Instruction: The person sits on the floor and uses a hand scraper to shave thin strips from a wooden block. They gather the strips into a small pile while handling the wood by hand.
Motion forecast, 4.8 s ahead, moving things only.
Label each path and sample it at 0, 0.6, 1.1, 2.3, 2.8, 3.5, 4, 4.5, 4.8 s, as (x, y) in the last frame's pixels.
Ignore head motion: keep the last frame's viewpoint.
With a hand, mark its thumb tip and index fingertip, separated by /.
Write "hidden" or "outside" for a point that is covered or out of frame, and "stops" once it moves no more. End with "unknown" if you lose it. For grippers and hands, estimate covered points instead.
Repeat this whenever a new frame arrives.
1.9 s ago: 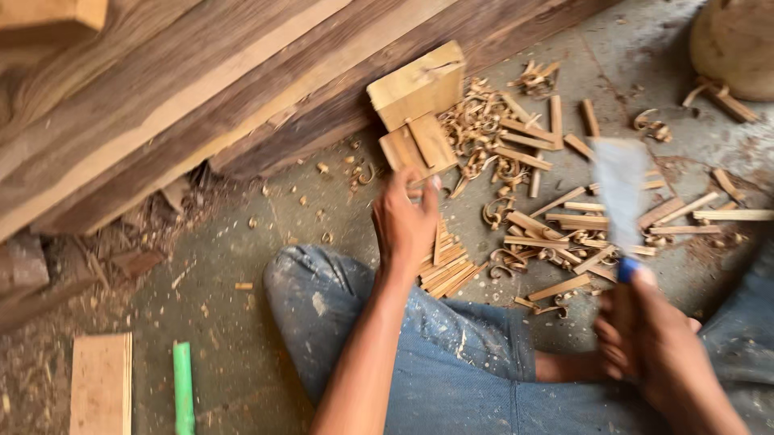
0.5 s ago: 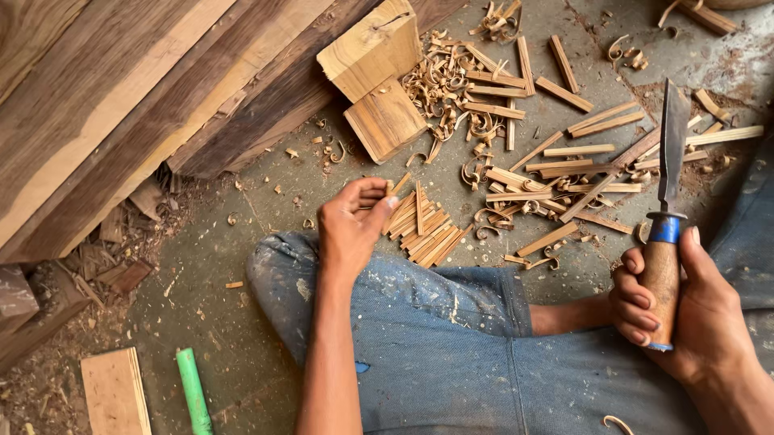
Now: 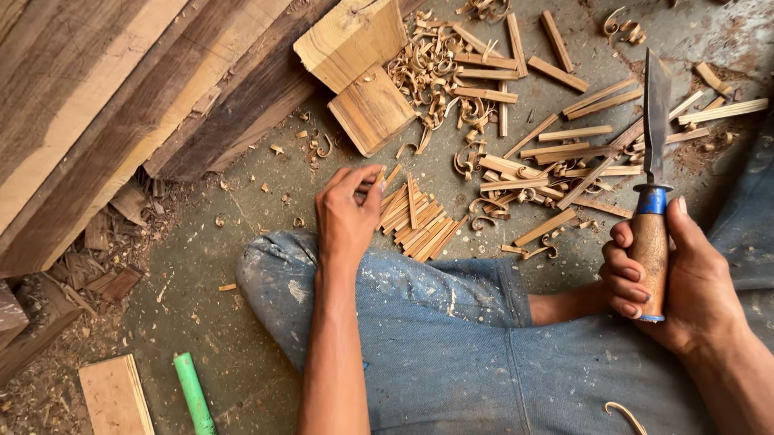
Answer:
blue-collared hand scraper: (652, 196) (644, 190) (644, 190) (637, 189) (641, 189) (635, 189) (727, 184) (723, 186) (707, 193)
thin wooden strip: (411, 201) (411, 201) (409, 202) (369, 178) (381, 181) hidden hidden hidden hidden
left hand: (379, 186)/(378, 168) (382, 191)/(384, 178) (419, 208)/(387, 188) (372, 187)/(364, 182) (396, 191)/(378, 169) (409, 205)/(387, 174) (553, 230)/(542, 213) (556, 236)/(551, 220) (550, 241)/(565, 213)
right hand: (680, 200)/(626, 241) (674, 193)/(621, 236) (671, 193)/(622, 237) (664, 194)/(618, 235) (666, 190)/(618, 234) (661, 192)/(615, 234) (742, 200)/(685, 232) (726, 202)/(683, 233) (711, 208)/(672, 238)

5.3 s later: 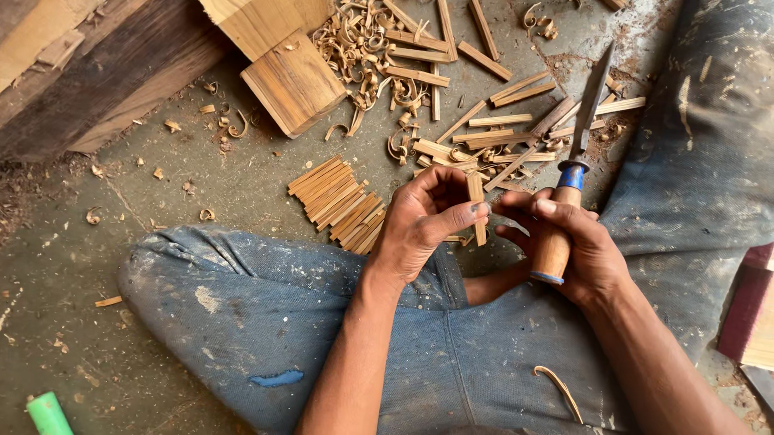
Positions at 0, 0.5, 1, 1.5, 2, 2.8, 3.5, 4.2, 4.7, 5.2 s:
blue-collared hand scraper: (573, 169) (564, 175) (567, 174) (569, 171) (504, 184) (497, 174) (507, 167) (397, 175) (367, 192) (367, 186)
pale-edged wooden strip: (478, 208) (477, 206) (480, 202) (450, 187) (281, 91) (274, 92) (274, 80) (276, 79) (264, 71) (264, 71)
left hand: (479, 211)/(473, 185) (480, 215)/(478, 187) (476, 208)/(475, 179) (454, 179)/(440, 159) (286, 77)/(271, 83) (278, 75)/(266, 92) (293, 87)/(270, 80) (281, 67)/(279, 78) (310, 147)/(309, 182) (321, 140)/(321, 170)
right hand: (548, 206)/(536, 205) (532, 218)/(517, 213) (534, 215)/(518, 206) (534, 210)/(520, 202) (490, 237)/(498, 239) (487, 233)/(485, 220) (496, 221)/(495, 208) (405, 215)/(407, 220) (377, 214)/(386, 237) (377, 205)/(394, 236)

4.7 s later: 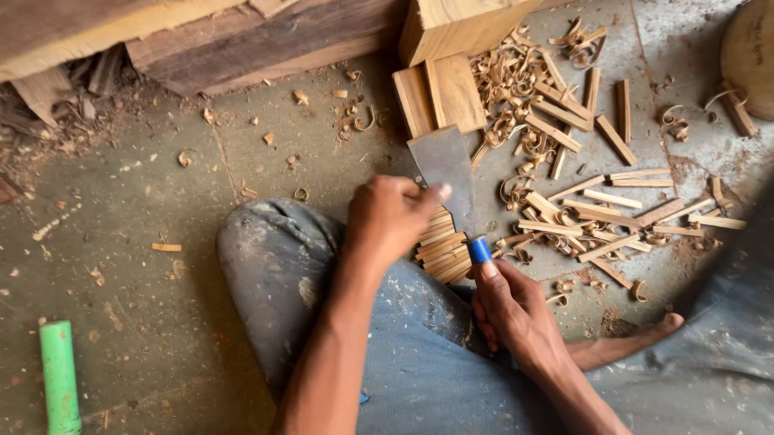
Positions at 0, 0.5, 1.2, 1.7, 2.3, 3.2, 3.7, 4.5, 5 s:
blue-collared hand scraper: (473, 237) (475, 232) (437, 163) (468, 240) (463, 223) (471, 210) (474, 228) (484, 181) (465, 226)
left hand: (446, 177)/(422, 208) (448, 172)/(430, 198) (415, 90)/(404, 130) (473, 251)/(447, 203) (484, 249)/(448, 191) (496, 242)/(454, 183) (506, 252)/(457, 188) (508, 194)/(464, 133) (412, 138)/(394, 136)
right hand: (485, 264)/(470, 285) (483, 254)/(477, 287) (452, 175)/(446, 216) (485, 270)/(481, 311) (475, 247)/(469, 289) (489, 237)/(480, 285) (486, 247)/(479, 298) (501, 211)/(491, 258) (480, 243)/(477, 289)

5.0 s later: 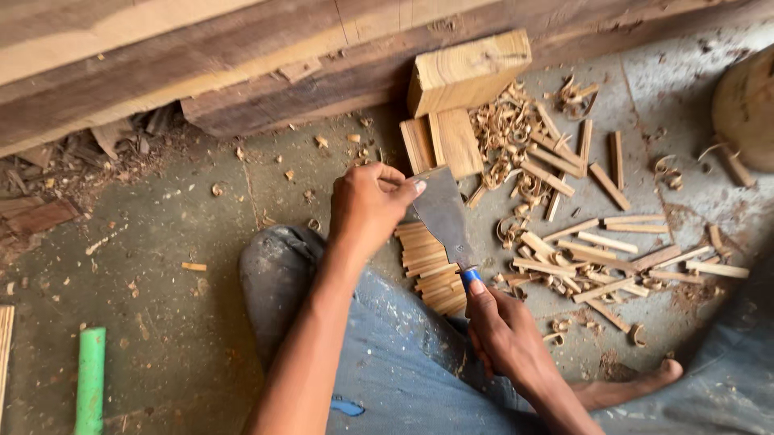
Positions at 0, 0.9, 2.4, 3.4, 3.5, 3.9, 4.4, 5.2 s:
blue-collared hand scraper: (464, 266) (481, 210) (504, 275) (505, 269) (530, 272) (650, 292) (756, 328) (763, 316)
pale-edged wooden strip: (437, 139) (437, 139) (442, 140) (440, 133) (445, 126) (467, 160) (548, 277) (542, 273)
left hand: (417, 184)/(402, 182) (398, 108)/(401, 131) (445, 142)/(437, 148) (441, 141)/(432, 141) (441, 142)/(434, 143) (463, 168)/(463, 165) (559, 262)/(545, 260) (566, 221)/(568, 210)
right hand: (478, 283)/(476, 327) (489, 228)/(477, 268) (499, 304)/(492, 319) (508, 300)/(498, 319) (534, 303)/(520, 320) (649, 327)/(619, 332) (771, 351)/(724, 350) (773, 336)/(738, 340)

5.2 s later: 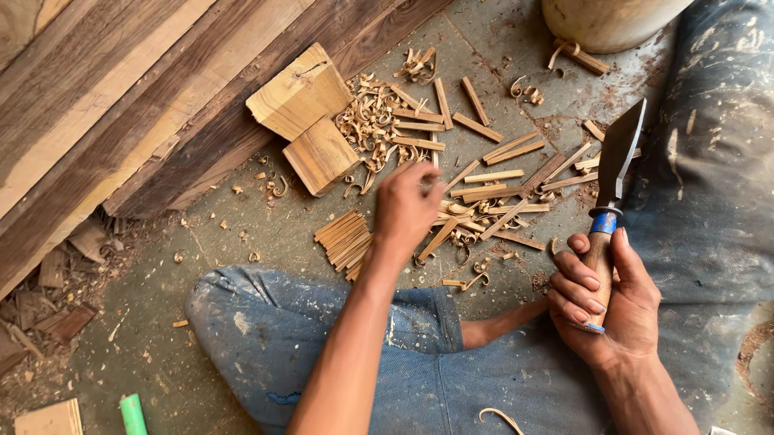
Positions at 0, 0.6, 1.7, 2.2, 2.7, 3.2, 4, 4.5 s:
blue-collared hand scraper: (606, 215) (610, 222) (610, 223) (576, 226) (489, 237) (375, 259) (369, 253) (339, 220)
brown wooden strip: (510, 145) (510, 145) hidden (296, 161) (271, 163) (261, 180) (218, 187) (218, 187)
slender wooden stick: (460, 176) hidden (424, 169) stops
left hand: (440, 186)/(439, 175) (453, 176)/(470, 152) (528, 134)/(528, 139) (290, 173)/(284, 173) (305, 155)/(299, 167) (309, 156)/(296, 167) (291, 166)/(285, 182) (291, 171)/(289, 182)
right hand: (626, 230)/(587, 248) (624, 238)/(591, 254) (619, 239)/(587, 253) (592, 239)/(561, 257) (483, 282)/(485, 297) (371, 298)/(386, 286) (365, 275)/(384, 261) (336, 240)/(354, 245)

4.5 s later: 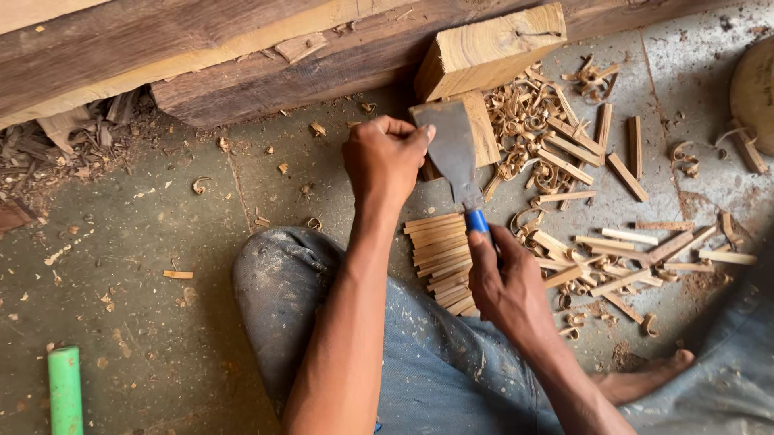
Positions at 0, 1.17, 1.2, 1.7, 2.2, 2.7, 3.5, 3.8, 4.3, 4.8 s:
blue-collared hand scraper: (473, 211) (478, 243) (477, 240) (497, 218) (502, 277) (533, 269) (534, 284) (535, 284) (534, 282) (521, 279)
brown wooden strip: (439, 123) (439, 123) (439, 123) (439, 123) (439, 123) (439, 123) (456, 133) stops
left hand: (428, 129)/(418, 140) (428, 170)/(418, 185) (428, 167)/(418, 181) (455, 142)/(438, 165) (410, 147)/(396, 160) (449, 162)/(437, 148) (455, 160)/(442, 130) (452, 160)/(445, 126) (442, 156)/(440, 152) (440, 157)/(443, 134)
right hand: (477, 236)/(471, 244) (481, 268)/(480, 282) (479, 265)/(477, 277) (500, 246)/(495, 254) (512, 310)/(507, 283) (543, 303)/(520, 305) (535, 319)/(515, 324) (535, 321)/(514, 314) (532, 318)/(515, 307) (516, 316)/(507, 312)

